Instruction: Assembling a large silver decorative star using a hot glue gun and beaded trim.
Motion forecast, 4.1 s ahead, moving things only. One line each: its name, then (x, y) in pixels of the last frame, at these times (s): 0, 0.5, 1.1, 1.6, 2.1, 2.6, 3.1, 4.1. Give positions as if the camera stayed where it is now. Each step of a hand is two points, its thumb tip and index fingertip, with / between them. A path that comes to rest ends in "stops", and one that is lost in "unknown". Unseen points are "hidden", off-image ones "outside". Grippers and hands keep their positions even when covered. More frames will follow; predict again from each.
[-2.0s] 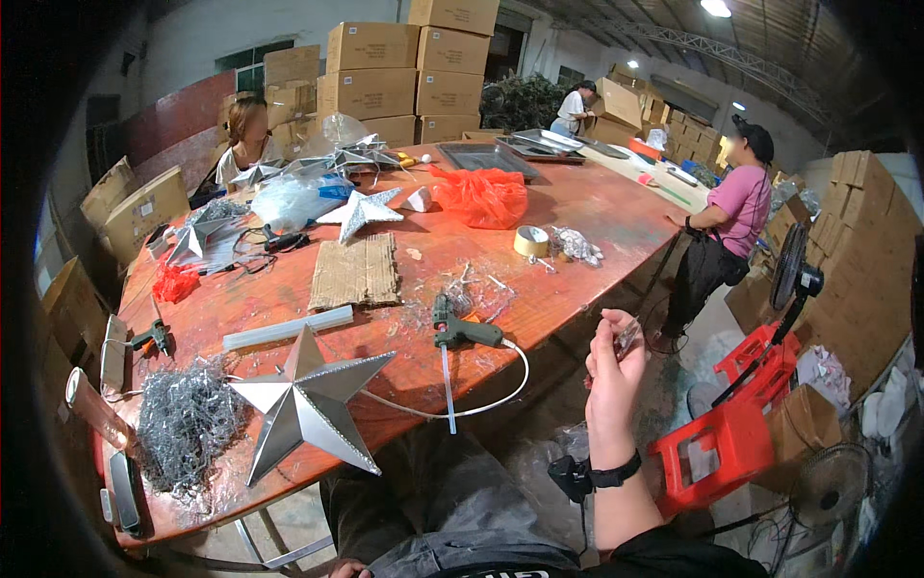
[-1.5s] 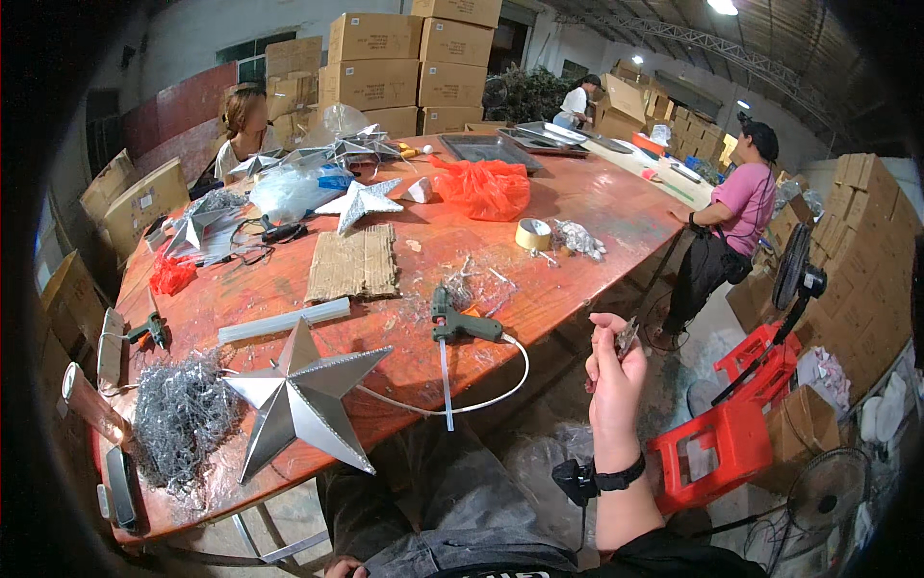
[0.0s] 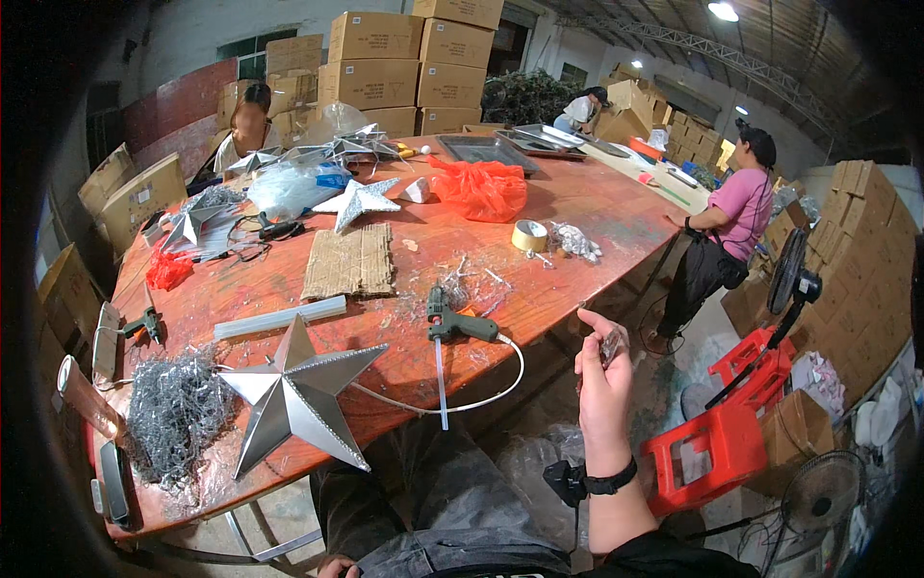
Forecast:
dark green hot glue gun: (453, 319) (453, 319) (453, 319) (453, 319) (453, 319) (453, 319) (456, 315) (443, 302)
left hand: (357, 569)/(356, 570) (356, 568)/(356, 569) (355, 569)/(356, 570) (356, 569)/(356, 570) (356, 568)/(356, 567) (333, 575)/(333, 573) (228, 501)/(231, 502) (350, 494)/(331, 489)
right hand: (589, 337)/(582, 318) (584, 335)/(596, 339) (588, 338)/(591, 336) (584, 347)/(588, 347) (586, 343)/(575, 356) (501, 345)/(504, 343) (469, 331)/(468, 305) (429, 350)/(434, 318)

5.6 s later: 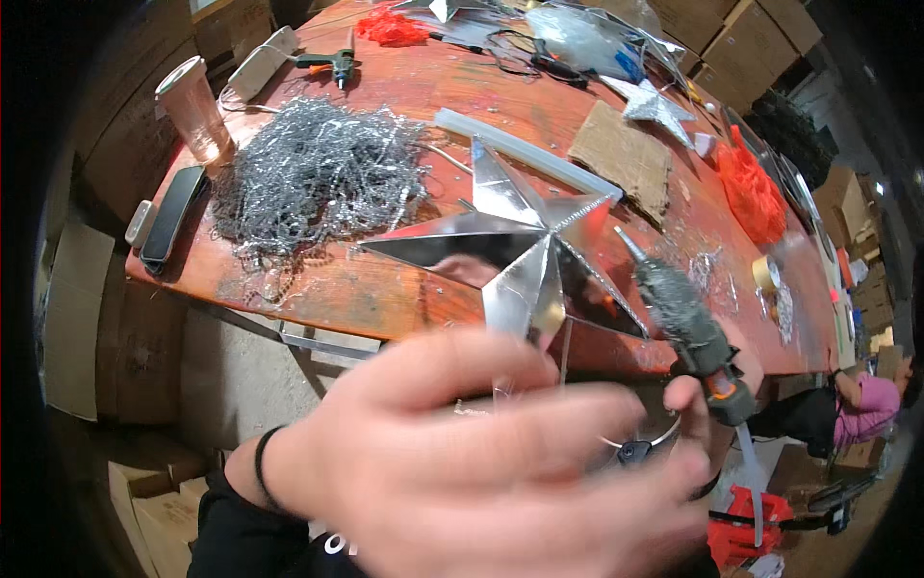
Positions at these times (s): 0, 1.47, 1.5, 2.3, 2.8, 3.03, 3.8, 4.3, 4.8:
large silver star: (531, 249) (524, 253) (524, 254) (526, 256) (530, 254) (527, 251) (537, 272) (537, 272) (556, 287)
dark green hot glue gun: (687, 329) (629, 346) (631, 350) (617, 407) (610, 451) (597, 477) (669, 317) (679, 342) (679, 342)
small red-handled snips: hidden hidden hidden hidden hidden hidden hidden (571, 541) (638, 526)
silver beaded trim strand: hidden (476, 412) (476, 412) (476, 412) (476, 412) (476, 412) (475, 430) (542, 481) (561, 476)
left hand: (571, 462)/(640, 479) (350, 236)/(368, 248) (350, 236)/(368, 248) (351, 234)/(369, 250) (354, 231)/(371, 244) (348, 231)/(365, 239) (457, 447)/(454, 437) (483, 551)/(483, 528) (496, 320)/(577, 195)
right hand: (672, 412)/(683, 317) (583, 434)/(643, 361) (584, 437)/(643, 362) (578, 493)/(633, 397) (590, 526)/(630, 432) (593, 522)/(620, 453) (682, 347)/(696, 324) (563, 500)/(543, 489) (589, 501)/(579, 482)

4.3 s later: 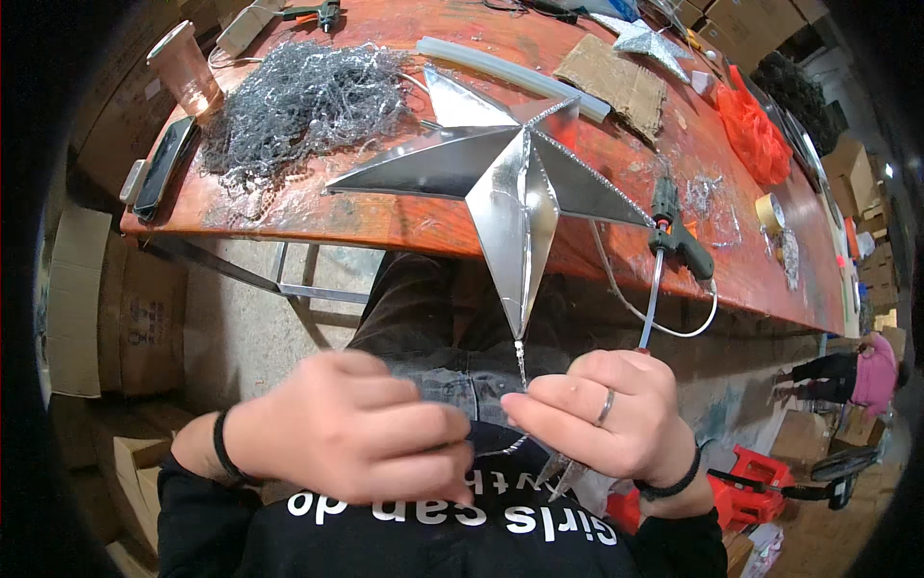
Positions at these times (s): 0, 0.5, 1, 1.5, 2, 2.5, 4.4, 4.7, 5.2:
large silver star: (517, 162) (533, 169) (517, 175) (511, 185) (513, 191) (514, 191) (518, 176) stops
small red-handled snips: (560, 471) (641, 450) (633, 152) (587, 132) (583, 118) (599, 117) (581, 156) stops
silver beaded trim strand: (523, 390) (542, 378) (548, 245) (531, 250) (528, 249) (529, 244) (494, 233) stops
left hand: (457, 480)/(453, 448) (468, 205)/(550, 78) (476, 203)/(572, 66) (495, 172)/(567, 60) (502, 161)/(547, 84) (507, 157)/(543, 87) (537, 127)/(531, 123) stops
right hand: (551, 420)/(526, 402) (579, 416)/(564, 385) (559, 170)/(558, 156) (552, 139)/(541, 124) (537, 138)/(534, 107) (554, 124)/(549, 108) (600, 177)/(605, 156) (573, 165)/(588, 166) (555, 164)/(578, 159)

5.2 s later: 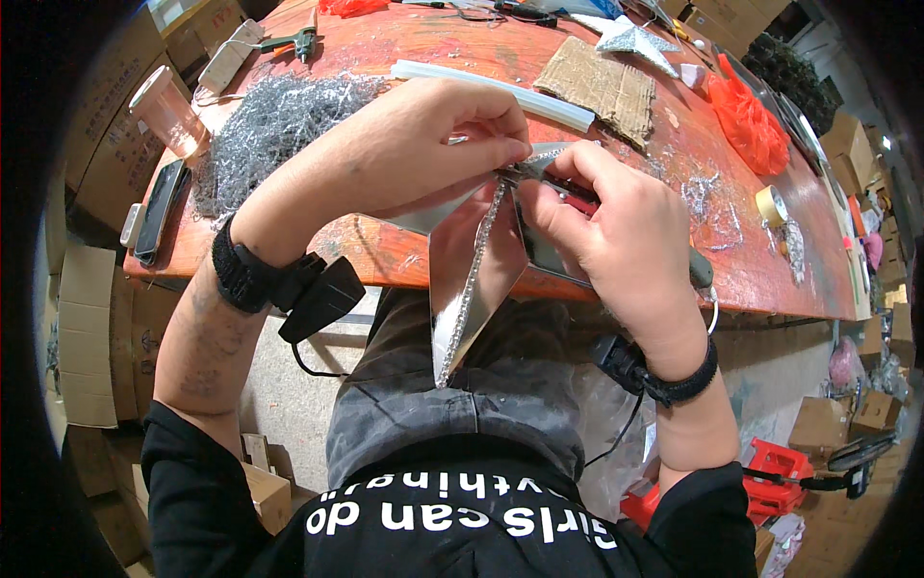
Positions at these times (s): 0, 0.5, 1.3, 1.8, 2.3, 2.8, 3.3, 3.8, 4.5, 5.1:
dark green hot glue gun: (697, 269) (697, 269) (697, 269) (697, 269) (685, 236) (760, 240) (741, 238) (739, 241) (735, 240) (742, 243)
left hand: (505, 152)/(501, 151) (505, 151)/(502, 147) (497, 132)/(498, 120) (235, 274)/(238, 248) (279, 326)/(286, 308) (316, 310)/(320, 284) (305, 300)/(277, 280) (318, 302)/(293, 262) (311, 304)/(276, 259) (277, 292)/(279, 269)
right hand: (531, 194)/(559, 182) (531, 194)/(559, 185) (544, 184)/(570, 176) (680, 246)/(694, 225) (696, 272)/(697, 227) (725, 251)/(717, 235) (677, 232)/(665, 233) (664, 227)/(663, 224) (662, 233)/(658, 217) (665, 234)/(658, 223)

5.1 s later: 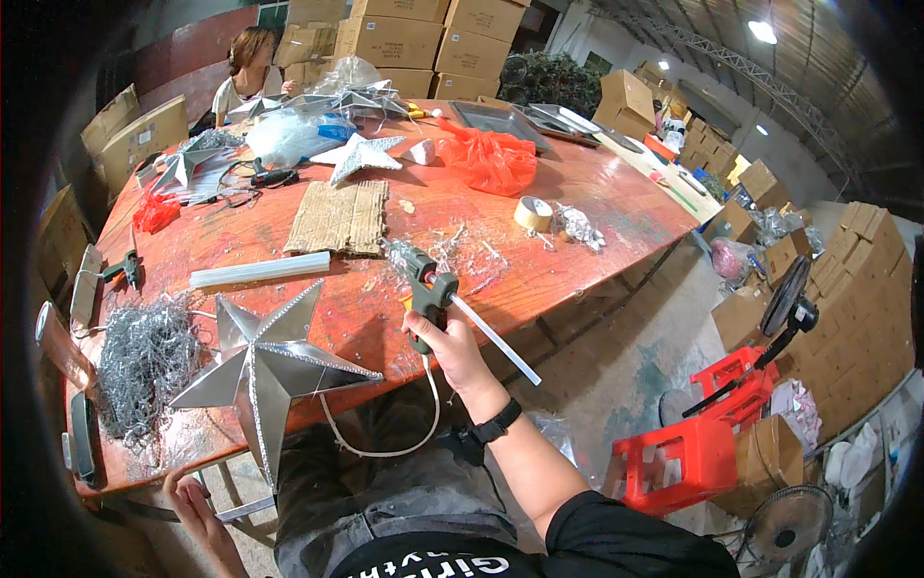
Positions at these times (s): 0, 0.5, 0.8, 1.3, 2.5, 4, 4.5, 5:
dark green hot glue gun: (429, 288) (427, 288) (426, 288) (428, 289) (300, 382) (281, 383) (289, 415) (302, 455)
left hand: (188, 486)/(181, 468) (208, 483)/(188, 465) (206, 483)/(209, 474) (240, 522)/(227, 504) (301, 490)/(261, 446) (195, 417)/(160, 395) (197, 413)/(169, 394) (198, 412)/(177, 396)
right hand: (408, 313)/(409, 305) (408, 317)/(406, 298) (407, 318)/(408, 299) (407, 317)/(407, 311) (396, 425)/(402, 375) (337, 437)/(387, 377) (359, 492)/(392, 404) (384, 535)/(392, 440)

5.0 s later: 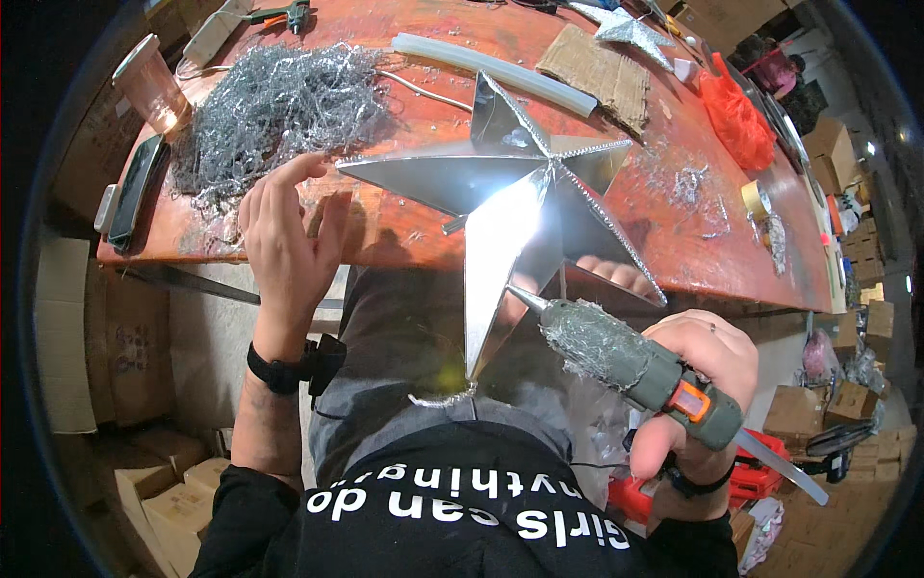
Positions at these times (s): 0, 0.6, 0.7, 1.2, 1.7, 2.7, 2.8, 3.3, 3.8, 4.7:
large silver star: (527, 185) (528, 185) (526, 186) (528, 186) (527, 190) (527, 190) (527, 190) (538, 202) (532, 200) (532, 188)
dark green hot glue gun: (635, 368) (609, 423) (596, 440) (622, 405) (737, 307) (667, 242) (667, 242) (667, 242) (667, 242) hidden
small red-handled snips: hidden hidden hidden hidden hidden (535, 497) (564, 506) (535, 491) (532, 490) (673, 318)
silver beaded trim strand: (442, 400) (442, 400) (442, 400) (442, 400) (442, 400) (511, 407) (529, 432) (508, 439) (513, 435) (561, 287)
left hand: (340, 190)/(316, 159) (341, 187)/(326, 157) (340, 187)/(326, 159) (344, 188)/(329, 162) (314, 235)/(314, 213) (489, 513)/(478, 491) (463, 516)/(459, 483) (484, 227)/(566, 124) (473, 222)/(560, 125) (495, 221)/(536, 144)
right hand: (597, 477)/(653, 366) (600, 541)/(636, 407) (600, 553)/(632, 416) (601, 514)/(643, 392) (735, 393)/(729, 289) (530, 438)/(506, 426) (548, 444)/(527, 435) (535, 444)/(514, 434) (526, 441)/(522, 442) (540, 344)/(555, 311)

